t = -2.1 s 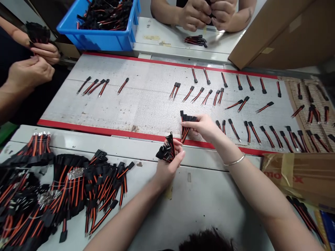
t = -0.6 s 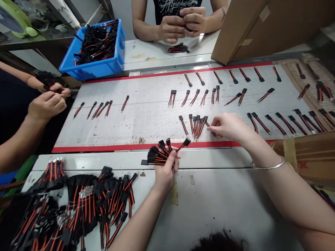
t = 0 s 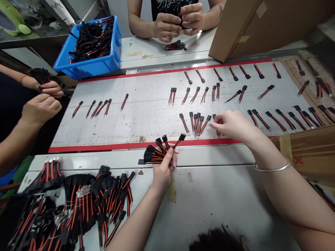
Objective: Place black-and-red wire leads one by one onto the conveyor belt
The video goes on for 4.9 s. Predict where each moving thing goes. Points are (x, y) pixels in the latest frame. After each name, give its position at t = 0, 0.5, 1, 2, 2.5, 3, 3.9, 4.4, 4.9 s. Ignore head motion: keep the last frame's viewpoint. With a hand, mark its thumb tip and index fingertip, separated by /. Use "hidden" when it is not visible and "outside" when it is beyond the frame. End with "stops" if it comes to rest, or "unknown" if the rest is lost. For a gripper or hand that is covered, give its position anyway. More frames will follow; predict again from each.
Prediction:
small bunch of black-and-red leads: (158, 153) (156, 160) (155, 158) (157, 160) (160, 158) (163, 155) (169, 150) (166, 149) (169, 151)
left hand: (174, 147)/(173, 146) (175, 151)/(172, 160) (175, 151)/(172, 157) (176, 151)/(177, 153) (182, 154)/(185, 159) unknown
right hand: (210, 126)/(216, 132) (175, 155)/(169, 154) (176, 158)/(175, 152) (169, 157)/(167, 152) (171, 157)/(166, 154) (170, 158)/(168, 154) (185, 124)/(189, 122) (189, 124)/(187, 127) (190, 125)/(188, 129)

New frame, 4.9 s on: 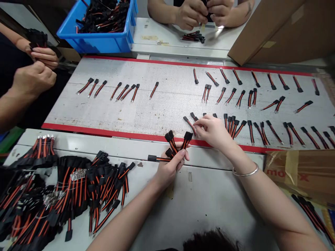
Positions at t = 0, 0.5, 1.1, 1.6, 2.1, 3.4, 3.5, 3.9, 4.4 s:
small bunch of black-and-red leads: (174, 147) (174, 146) (170, 154) (170, 152) (170, 152) (171, 155) (172, 156) (172, 160) (172, 162)
black-and-red wire lead: hidden hidden hidden hidden (202, 121) (192, 128) stops
black-and-red wire lead: hidden hidden hidden hidden hidden hidden hidden (190, 158) (181, 116)
left hand: (186, 148)/(189, 147) (186, 147)/(185, 145) (185, 151)/(184, 151) (185, 151)/(183, 151) (182, 146)/(189, 142) (184, 150)/(186, 156) (186, 151)/(187, 159) (185, 154)/(186, 162) (187, 148)/(194, 149)
right hand: (197, 124)/(194, 127) (206, 123)/(200, 126) (183, 155)/(174, 147) (182, 153)/(178, 148) (194, 116)/(194, 123) (189, 163)/(175, 143) (188, 166)/(174, 147) (185, 166)/(172, 155) (178, 115)/(182, 119)

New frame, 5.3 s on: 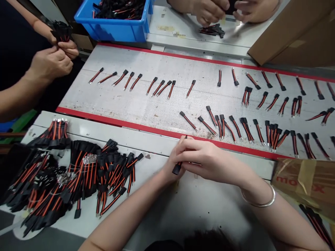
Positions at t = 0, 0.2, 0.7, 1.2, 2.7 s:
small bunch of black-and-red leads: (185, 144) (187, 141) (181, 136) (194, 149) hidden
right hand: (181, 160)/(171, 163) (183, 154)/(178, 157) (194, 135)/(190, 133) (194, 147)/(183, 147) (206, 113)/(208, 106)

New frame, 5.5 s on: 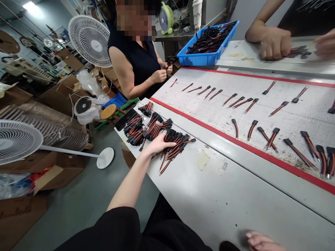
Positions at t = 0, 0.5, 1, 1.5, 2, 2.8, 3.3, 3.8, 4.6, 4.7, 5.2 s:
thick bundle of black-and-red leads: (163, 131) (157, 126) (152, 130) (175, 141) (179, 144) (207, 155) (207, 160) (216, 160) (220, 130) (219, 131) (210, 139)
left hand: (177, 143)/(175, 136) (166, 127)/(162, 128) (149, 114)/(152, 128) (172, 124)/(175, 136) (176, 126)/(178, 137) (217, 140)/(213, 153) (213, 145)/(216, 151) (225, 166)/(224, 145) (243, 132)/(233, 135) (240, 136)/(231, 137) (236, 142)/(226, 146)

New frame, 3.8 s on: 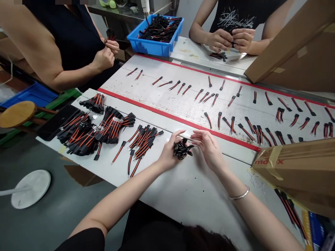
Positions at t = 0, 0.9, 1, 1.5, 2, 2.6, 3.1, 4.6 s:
thick bundle of black-and-red leads: (182, 149) (183, 119) (182, 119) (176, 126) stops
black-and-red wire lead: hidden hidden hidden hidden (188, 122) (201, 104) stops
black-and-red wire lead: hidden hidden hidden hidden hidden hidden (189, 109) (207, 102)
left hand: (190, 152)/(186, 133) (199, 120)/(192, 123) (197, 123)/(190, 125) (195, 129)/(188, 134) (193, 130)/(185, 131) (188, 126)/(185, 130) (189, 126)/(184, 130) (190, 128)/(187, 133)
right hand: (203, 131)/(193, 133) (201, 112)/(195, 112) (199, 118)/(195, 114) (194, 123)/(192, 119) (193, 124)/(192, 124) (193, 116)/(191, 116) (190, 120)/(189, 119) (191, 124)/(187, 117)

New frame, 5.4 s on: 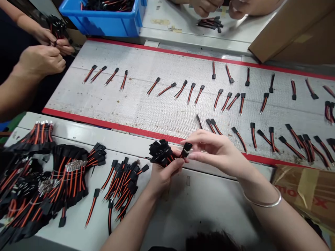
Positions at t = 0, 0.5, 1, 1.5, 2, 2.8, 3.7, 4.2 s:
thick bundle of black-and-red leads: (163, 154) (165, 159) (164, 156) (165, 157) (164, 158) (163, 155) (165, 155) (184, 166)
black-and-red wire lead: (185, 150) (190, 163) (202, 127) (213, 129) stops
black-and-red wire lead: hidden hidden (185, 152) (189, 153) (189, 154) (187, 152) (201, 123) (201, 123)
black-and-red wire lead: hidden hidden hidden hidden hidden hidden (189, 160) (222, 119)
left hand: (184, 157)/(182, 158) (184, 162)/(183, 161) (183, 155)/(186, 157) (184, 157)/(184, 158) (184, 157)/(183, 157) (182, 155)/(181, 153) (187, 157)/(183, 163) (192, 159)/(192, 160)
right hand: (189, 153)/(183, 145) (189, 169)/(182, 159) (200, 125)/(198, 130) (186, 161)/(180, 153) (186, 161)/(180, 153) (185, 158)/(184, 156) (188, 165)/(182, 162) (216, 118)/(219, 122)

